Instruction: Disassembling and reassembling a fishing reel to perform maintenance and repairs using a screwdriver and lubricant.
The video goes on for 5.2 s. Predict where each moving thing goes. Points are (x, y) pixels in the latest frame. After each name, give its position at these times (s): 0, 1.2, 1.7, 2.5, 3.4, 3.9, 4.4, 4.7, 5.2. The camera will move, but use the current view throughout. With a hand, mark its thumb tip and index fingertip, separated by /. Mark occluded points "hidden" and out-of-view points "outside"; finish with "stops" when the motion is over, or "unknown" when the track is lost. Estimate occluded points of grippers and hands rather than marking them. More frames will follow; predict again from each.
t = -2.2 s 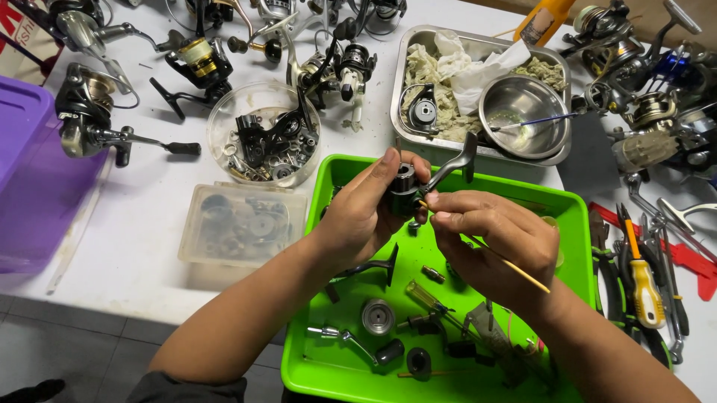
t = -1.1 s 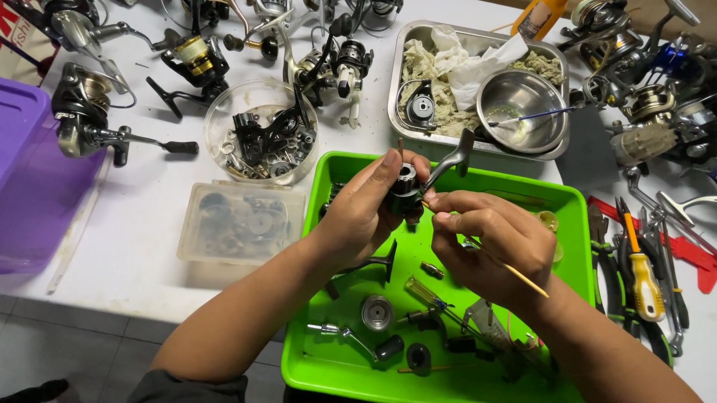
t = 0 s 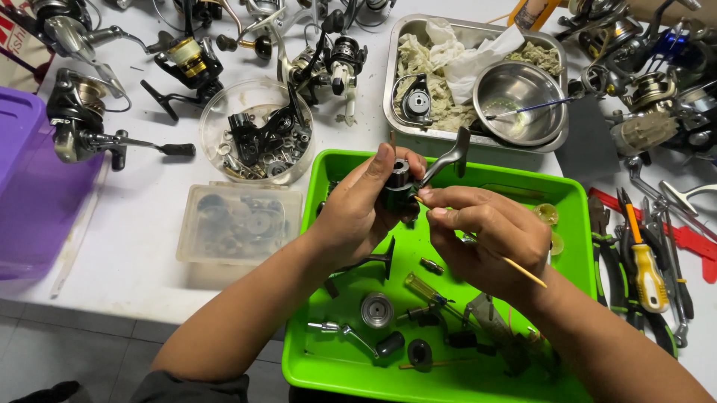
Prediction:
dark fishing reel body: (402, 186) (406, 189) (403, 189) (419, 203) (412, 234) (390, 223) (414, 209) (426, 224) (471, 202)
thin wooden stick: (485, 245) (485, 257) (481, 263) (541, 272) (553, 315) (514, 285) (569, 254) (522, 295) (546, 295)
left hand: (385, 147)/(417, 172) (389, 155)/(421, 176) (386, 159)/(419, 179) (419, 214)/(432, 219) (419, 203)/(422, 250) (381, 148)/(425, 196) (433, 116)/(452, 184) (456, 139)/(464, 205) (493, 208)/(502, 169)
right hand: (431, 219)/(441, 222) (431, 228)/(440, 226) (431, 231)/(434, 230) (474, 240)/(472, 238) (479, 279)/(472, 278) (442, 276)/(435, 273) (498, 240)/(479, 232) (482, 234)/(470, 222) (507, 212)/(506, 215)

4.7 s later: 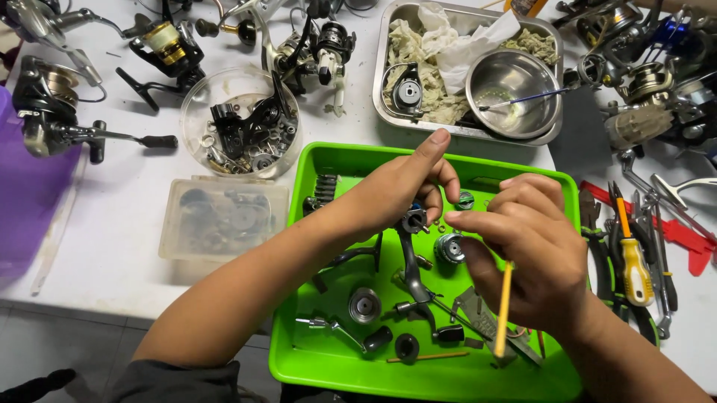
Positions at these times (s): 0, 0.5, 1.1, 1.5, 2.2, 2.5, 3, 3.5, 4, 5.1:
dark fishing reel body: (412, 221) (456, 201) (459, 257) (457, 275) (453, 297) (450, 297) (448, 298) (444, 305) stops
thin wooden stick: (505, 297) (528, 298) (525, 352) (524, 351) (522, 352) (520, 345) (514, 328) (510, 325) (509, 321) (590, 267)
left hand: (443, 134)/(451, 201) (477, 209)/(489, 166) (453, 272)/(476, 238) (449, 290)/(467, 257) (452, 317)/(450, 278) (447, 312)/(447, 278) (452, 314)/(437, 283) (446, 321)/(432, 289) (444, 331)/(435, 292) (446, 337)/(428, 296)
right hand: (467, 234)/(454, 221) (492, 213)/(491, 215) (489, 282)/(484, 269) (483, 286)/(485, 281) (477, 301)/(474, 291) (483, 310)/(468, 290) (482, 302)/(460, 282) (478, 304)/(456, 289) (480, 290)/(461, 279) (547, 267)/(527, 252)

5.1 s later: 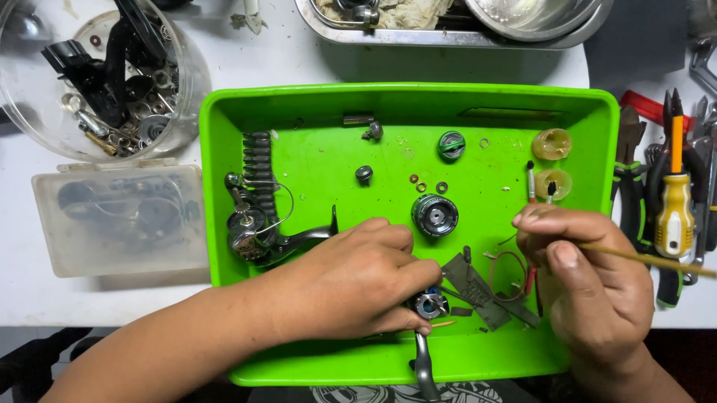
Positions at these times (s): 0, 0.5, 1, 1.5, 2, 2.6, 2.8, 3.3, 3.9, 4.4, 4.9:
thin wooden stick: (627, 256) (505, 347) (497, 355) (502, 359) (501, 366) (503, 363) (504, 359) (511, 359) (519, 359) (516, 364) (505, 369)
left hand: (428, 337)/(406, 288) (430, 333)/(409, 288) (433, 325)/(408, 287) (432, 328)/(406, 286) (427, 319)/(408, 287) (432, 322)/(410, 287) (428, 319)/(410, 286) (431, 330)/(410, 287) (432, 326)/(408, 282) (426, 315)/(410, 277) (427, 306)/(414, 274)
right hand: (565, 252)/(539, 227) (450, 319)/(444, 304) (447, 327)/(437, 312) (447, 331)/(443, 315) (447, 330)/(442, 317) (450, 326)/(444, 312) (448, 322)/(446, 306) (458, 321)/(455, 309) (463, 317)/(460, 307) (460, 322)/(457, 309) (444, 329)/(447, 308)

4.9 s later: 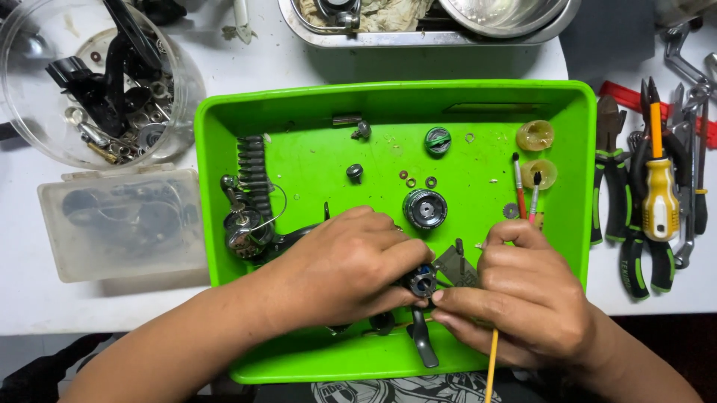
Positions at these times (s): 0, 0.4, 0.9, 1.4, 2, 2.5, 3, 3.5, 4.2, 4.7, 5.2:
dark fishing reel body: (421, 283) (423, 281) (421, 275) (387, 244) (346, 201) (436, 194) (421, 259) (335, 162) (347, 141) (334, 148) (316, 140)
thin wooden stick: (494, 349) (476, 354) (477, 352) (515, 210) (469, 248) (483, 386) stops
yellow-handled screwdriver with orange shaft: (659, 172) (659, 172) (659, 172) (659, 172) (659, 172) (659, 172) (659, 172) (659, 172) (659, 172) (653, 165) (651, 227)
left hand: (420, 296)/(405, 265) (418, 296)/(420, 260) (420, 293)/(417, 251) (389, 265)/(416, 210) (336, 228)/(365, 156) (399, 208)/(389, 147) (364, 192)/(460, 185) (306, 130)/(378, 111) (293, 109)/(364, 65) (304, 131)/(345, 98) (310, 149)/(343, 94)
right hand: (433, 313)/(435, 293) (433, 310)/(435, 294) (430, 299)/(446, 296) (516, 225)/(501, 195) (464, 261)/(468, 218) (481, 211)/(479, 185) (437, 225)/(431, 205) (517, 181)/(525, 127) outside (643, 187)/(661, 167) (639, 257)/(650, 200)

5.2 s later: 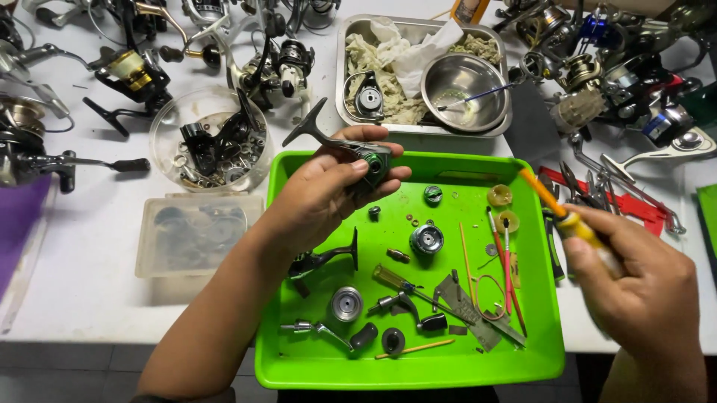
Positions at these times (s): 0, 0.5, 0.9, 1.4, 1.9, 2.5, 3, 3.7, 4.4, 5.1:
yellow-handled screwdriver with orange shaft: (574, 225) (507, 193) (459, 221) (446, 221) (445, 221) (444, 219) (447, 226) (449, 220) (446, 216) (438, 213)
left hand: (365, 166)/(385, 140) (360, 161)/(379, 142) (353, 149)/(365, 132) (359, 158)/(374, 141) (362, 159)/(374, 141) (364, 162)/(374, 142) (365, 166)/(375, 146) (369, 167)/(379, 147) (371, 169)/(377, 148) (364, 160)/(370, 141)
right hand: (572, 246)/(570, 211) (510, 218)/(509, 180) (460, 244)/(451, 201) (450, 239)/(439, 203) (448, 241)/(438, 205) (445, 241)/(436, 205) (451, 240)/(428, 209) (445, 235)/(440, 199) (440, 232)/(440, 202) (441, 224)/(438, 179)

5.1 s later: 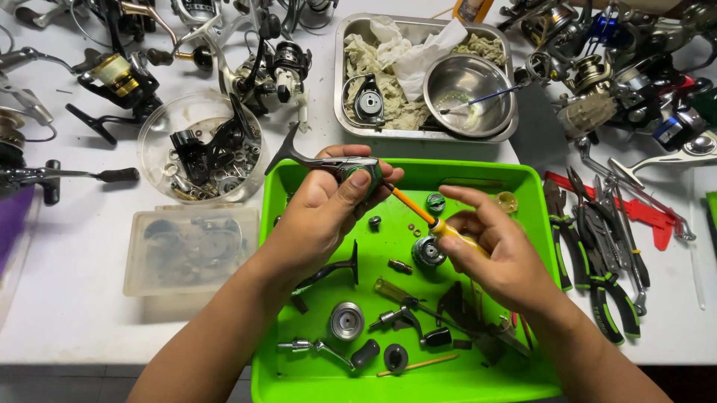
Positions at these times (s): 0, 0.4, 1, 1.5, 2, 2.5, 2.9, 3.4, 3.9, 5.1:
dark fishing reel body: (358, 175) (353, 171) (354, 173) (355, 174) (356, 176) (360, 177) (361, 179) (362, 179) (362, 180) (388, 172)
yellow-handled screwdriver with orange shaft: (440, 228) (436, 226) (435, 229) (438, 231) (436, 231) (441, 234) (442, 233) (434, 219) (445, 214) (466, 211)
left hand: (362, 177)/(368, 155) (354, 172)/(362, 150) (356, 175)/(365, 153) (357, 176)/(365, 155) (358, 177)/(367, 155) (363, 182)/(370, 159) (366, 185)/(372, 161) (367, 187)/(372, 162) (371, 190)/(373, 164) (404, 177)/(401, 158)
right hand: (444, 241)/(440, 192) (453, 237)/(431, 221) (444, 241)/(432, 210) (434, 256)/(440, 206) (444, 240)/(424, 221) (430, 255)/(440, 228) (431, 251)/(428, 216) (422, 221)/(416, 225) (418, 212)/(417, 203) (435, 201)/(419, 184)

